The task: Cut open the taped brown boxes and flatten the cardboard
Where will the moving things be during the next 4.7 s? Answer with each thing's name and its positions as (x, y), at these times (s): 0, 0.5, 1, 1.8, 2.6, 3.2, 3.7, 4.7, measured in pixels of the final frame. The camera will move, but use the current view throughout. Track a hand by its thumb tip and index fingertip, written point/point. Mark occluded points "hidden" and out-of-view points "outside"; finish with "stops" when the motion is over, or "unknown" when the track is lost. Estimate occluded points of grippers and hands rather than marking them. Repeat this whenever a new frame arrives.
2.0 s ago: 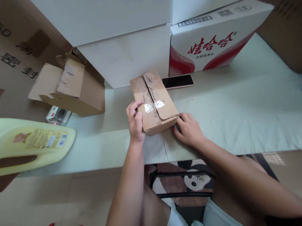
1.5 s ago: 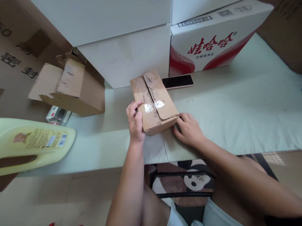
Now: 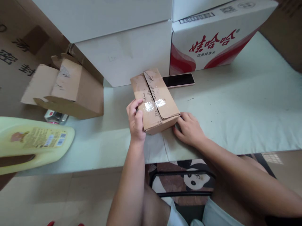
small taped brown cardboard box: (155, 102) (155, 101) (155, 101) (155, 101) (152, 97) (156, 100) (158, 101) (155, 113)
left hand: (138, 111)/(142, 102) (138, 110)/(141, 102) (139, 110)/(142, 101) (138, 110)/(141, 102) (132, 112)/(131, 104) (124, 109)/(131, 108) (121, 108)/(132, 110) unknown
right hand: (174, 126)/(174, 122) (175, 126)/(174, 122) (174, 126)/(174, 122) (174, 126)/(174, 122) (176, 126)/(172, 115) (174, 126)/(174, 109) (173, 124)/(172, 113) (176, 132)/(174, 120)

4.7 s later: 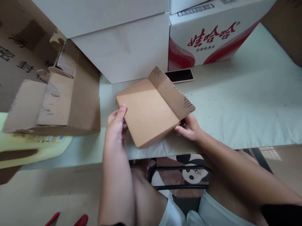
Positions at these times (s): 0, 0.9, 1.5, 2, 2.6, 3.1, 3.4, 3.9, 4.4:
small taped brown cardboard box: (152, 109) (121, 90) (131, 90) (130, 92) (129, 94) (124, 94) (119, 98) (133, 93) (137, 92)
white utility knife: hidden (174, 112) (161, 122) (155, 120) (156, 120) (160, 115) (169, 111) (157, 116) (162, 112)
right hand: (173, 128)/(171, 116) (179, 118)/(174, 115) (164, 127)/(161, 128) (158, 125)/(154, 122) (159, 125)/(156, 120) (164, 120)/(160, 114) (171, 118)/(167, 112) (162, 121)/(157, 113) (167, 117)/(163, 107)

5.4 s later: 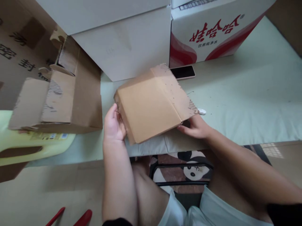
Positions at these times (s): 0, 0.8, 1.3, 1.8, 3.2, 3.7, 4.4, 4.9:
small taped brown cardboard box: (152, 104) (151, 101) (151, 112) (155, 117) (177, 78) outside outside hidden
right hand: (177, 125)/(174, 120) (186, 105)/(187, 110) (189, 107)/(187, 109) (194, 102)/(193, 108) (198, 129)/(201, 140) outside (251, 58)/(253, 57) (152, 103)/(149, 98)

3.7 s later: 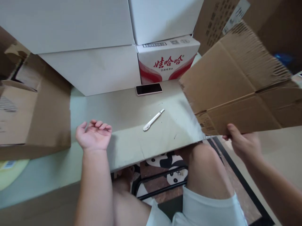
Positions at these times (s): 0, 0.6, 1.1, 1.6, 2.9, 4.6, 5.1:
small taped brown cardboard box: (236, 88) (198, 31) hidden hidden hidden hidden hidden
brown cardboard box with handle tabs: (27, 119) (27, 119) (27, 119) (19, 125) (125, 129) (124, 114) (127, 118)
left hand: (86, 119)/(92, 123) (82, 120)/(88, 124) outside/(24, 162) outside (20, 143)/(52, 135) (97, 117)/(112, 117) unknown
right hand: (225, 124)/(226, 131) (190, 83)/(191, 82) (126, 116)/(123, 112) (13, 162)/outside (132, 130)/(130, 119) (151, 113)/(144, 109) (147, 116)/(141, 115)

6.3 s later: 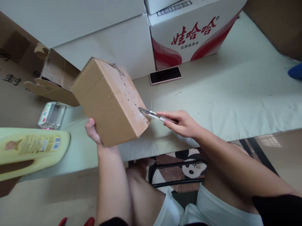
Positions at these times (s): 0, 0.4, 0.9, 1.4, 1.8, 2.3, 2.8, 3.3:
white utility knife: (158, 117) (158, 119) (156, 119) (162, 112) (168, 104) (183, 102) (188, 103) (187, 105)
brown cardboard box with handle tabs: (111, 102) (104, 102) (110, 103) (98, 102) (119, 106) (127, 113) (136, 117) (136, 117)
left hand: (90, 117)/(98, 104) (83, 120)/(93, 105) (89, 118)/(97, 105) (78, 119)/(89, 107) (94, 116)/(104, 107) (102, 116)/(112, 108) (114, 115)/(124, 114) (116, 115)/(123, 113)
right hand: (164, 122)/(154, 116) (167, 122)/(156, 118) (165, 124)/(152, 120) (168, 119)/(160, 112) (171, 111)/(170, 106) (176, 103)/(178, 103) (186, 96)/(180, 103) (185, 99)/(180, 106)

